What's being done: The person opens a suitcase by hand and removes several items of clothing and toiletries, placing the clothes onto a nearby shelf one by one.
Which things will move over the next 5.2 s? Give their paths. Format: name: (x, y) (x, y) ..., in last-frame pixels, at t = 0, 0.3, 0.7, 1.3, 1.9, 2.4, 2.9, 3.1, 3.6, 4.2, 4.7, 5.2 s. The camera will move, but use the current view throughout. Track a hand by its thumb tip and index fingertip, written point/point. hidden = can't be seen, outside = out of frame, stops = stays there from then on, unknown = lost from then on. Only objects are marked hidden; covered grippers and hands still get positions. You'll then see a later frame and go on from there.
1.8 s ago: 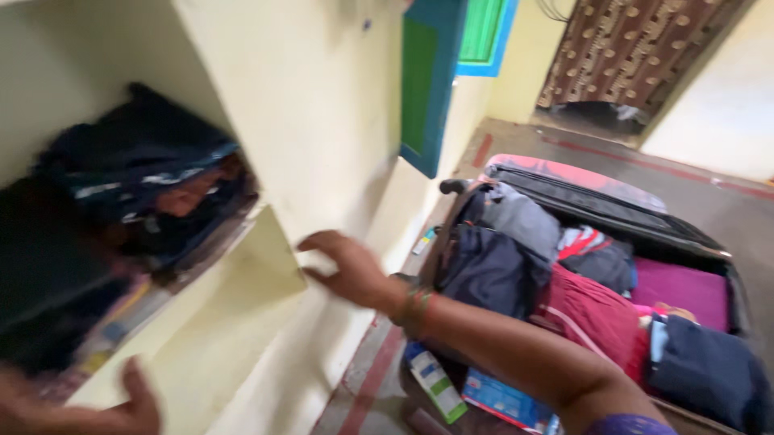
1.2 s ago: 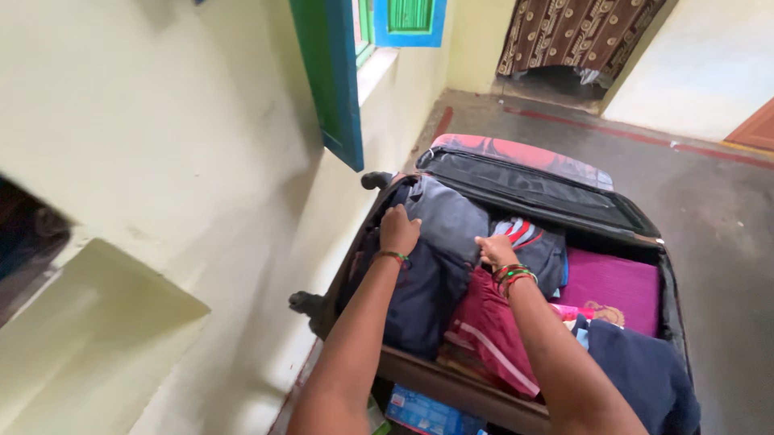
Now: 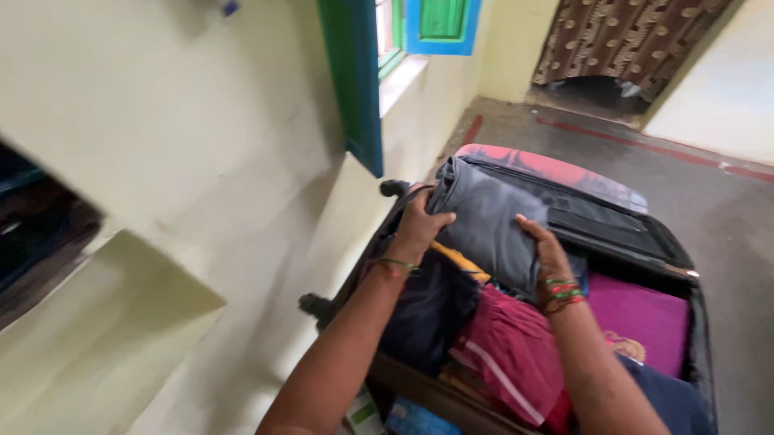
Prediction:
folded gray trousers: (489, 227) (380, 238) outside outside outside stops
dark garment with red and gray stripes: (552, 283) (552, 283) (552, 283) (552, 283) (552, 283) (552, 283) (540, 280) (547, 283) (501, 255) outside (13, 148) hidden
left hand: (450, 212)/(444, 190) (311, 245)/(330, 235) outside outside (74, 302)/(31, 279) (478, 271)/(476, 266) (520, 277)/(502, 269) (531, 275)/(519, 269) (473, 256)/(465, 227) outside outside (302, 228)/(291, 202)
right hand: (526, 218)/(507, 221) (400, 225)/(394, 205) outside outside (285, 254)/(280, 241) (556, 296)/(578, 304) (554, 295)/(571, 307) (559, 293)/(566, 302) (527, 246)/(522, 240) outside (27, 219)/outside (458, 217)/(460, 212)

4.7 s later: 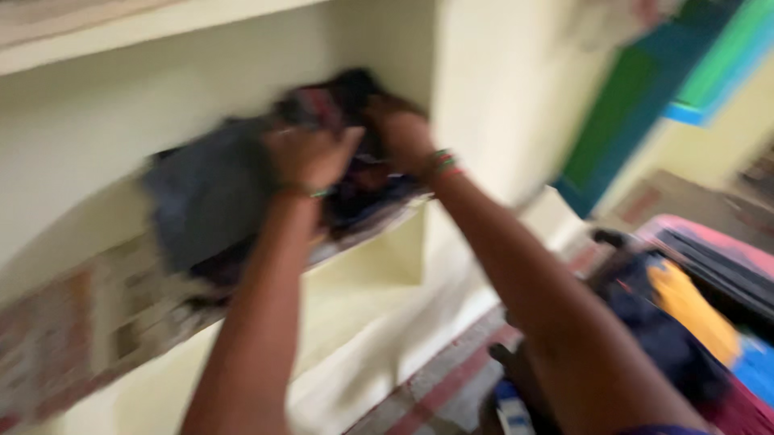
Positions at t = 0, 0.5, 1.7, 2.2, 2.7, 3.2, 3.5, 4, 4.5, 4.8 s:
dark garment with red and gray stripes: (342, 109) hidden hidden hidden (301, 94) (301, 94) (301, 94) hidden hidden hidden
folded bright blue garment: (757, 369) (757, 369) (746, 355) outside (647, 222) (340, 91) (331, 101) (339, 116) stops
left hand: (356, 136)/(324, 121) (591, 231)/(596, 207) (713, 344)/(684, 334) (724, 285)/(740, 312) (603, 217)/(607, 209) (302, 91)/(263, 48) (338, 116)/(309, 92) (342, 92)/(303, 76) (680, 263)/(676, 250) (702, 337)/(688, 337)
right hand: (371, 164)/(369, 111) (714, 265)/(714, 261) outside outside (701, 209)/(699, 207) (381, 86)/(371, 42) (355, 105)/(341, 77) (461, 189)/(466, 167) outside outside

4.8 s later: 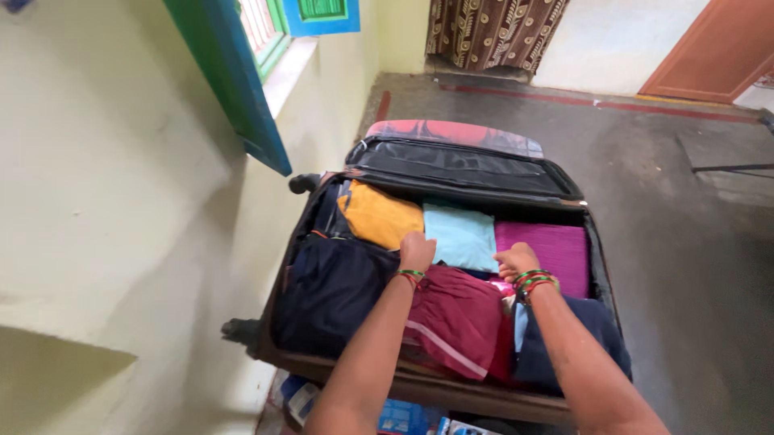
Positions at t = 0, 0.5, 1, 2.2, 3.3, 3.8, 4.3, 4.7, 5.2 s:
folded pale mint garment: (461, 237) (465, 235) (447, 223) outside hidden hidden hidden hidden hidden
folded teal garment: hidden hidden (447, 250) (447, 250) (447, 250) (460, 229) (458, 225) (465, 223) (442, 197)
left hand: (435, 239)/(429, 244) (436, 249)/(433, 251) (432, 230)/(426, 225) outside (415, 236)/(415, 231) (438, 261)/(437, 245) (439, 254)/(435, 244) (450, 243)/(437, 240) (396, 195)/(418, 186)
right hand: (495, 254)/(502, 262) (488, 255)/(491, 255) (480, 224)/(480, 227) outside (485, 242)/(492, 253) (473, 246)/(483, 252) (466, 236)/(475, 238) (468, 224)/(472, 224) (467, 178)/(468, 174)

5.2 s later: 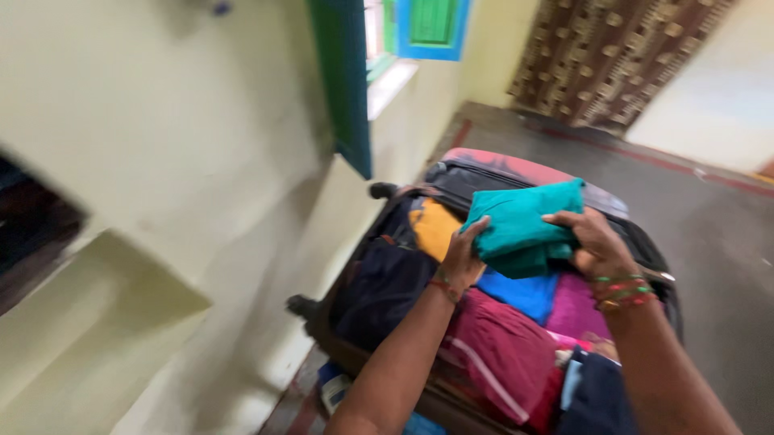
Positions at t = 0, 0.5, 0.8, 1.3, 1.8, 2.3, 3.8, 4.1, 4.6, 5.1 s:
folded teal garment: (524, 227) (94, 220) outside outside stops
folded yellow garment: (435, 228) (435, 228) (435, 228) (435, 228) (435, 228) (457, 245) (156, 231) outside outside outside
left hand: (475, 217)/(497, 213) (28, 226)/outside outside outside (297, 258)/(294, 248) (441, 248)/(429, 247) outside outside outside (169, 285)/(139, 251)
right hand: (547, 217)/(548, 213) (189, 205)/(191, 173) outside outside (431, 214)/(431, 207) (480, 266)/(482, 273) (116, 263)/(105, 219) outside outside (374, 246)/(372, 242)

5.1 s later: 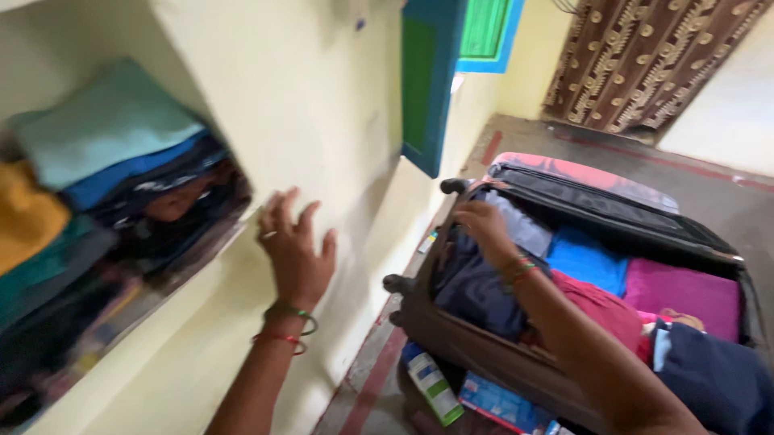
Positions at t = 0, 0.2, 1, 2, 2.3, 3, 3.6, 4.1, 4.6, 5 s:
folded gray shorts: (520, 225) (520, 225) (504, 224) (523, 220) (560, 183) (236, 159) (82, 131) (40, 141) (82, 127) (82, 127)
left hand: (332, 234)/(317, 205) (429, 216)/(426, 203) (489, 227)/(473, 219) (537, 232)/(523, 218) (543, 202)/(543, 187) (182, 205)/(177, 199) (102, 147)/(32, 143) (80, 161)/(23, 170) (355, 200)/(349, 188) (472, 214)/(462, 214)
right hand: (460, 215)/(455, 213) (542, 225)/(538, 229) (517, 241)/(525, 252) (546, 232)/(538, 247) (586, 203)/(553, 205) (294, 175)/(284, 122) (153, 128)/(112, 109) (155, 165)/(151, 144) (522, 229)/(525, 236) (510, 242)/(518, 249)

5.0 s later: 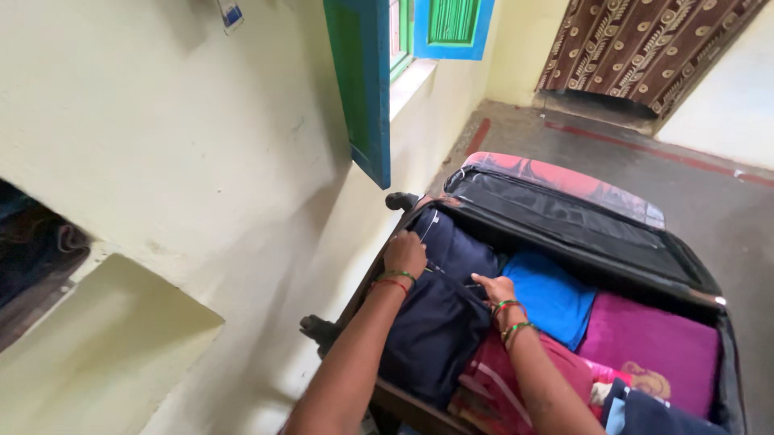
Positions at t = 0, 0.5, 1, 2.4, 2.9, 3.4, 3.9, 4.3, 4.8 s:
navy garment with white piping: (460, 248) (458, 252) (462, 245) outside outside outside outside hidden hidden
left hand: (426, 245)/(415, 244) (419, 258)/(409, 244) (422, 258)/(410, 230) outside outside outside unknown
right hand: (473, 275)/(481, 283) (470, 266)/(473, 264) (470, 273)/(475, 257) (78, 280)/(62, 262) outside outside outside (463, 260)/(467, 268) (484, 280)/(481, 283)

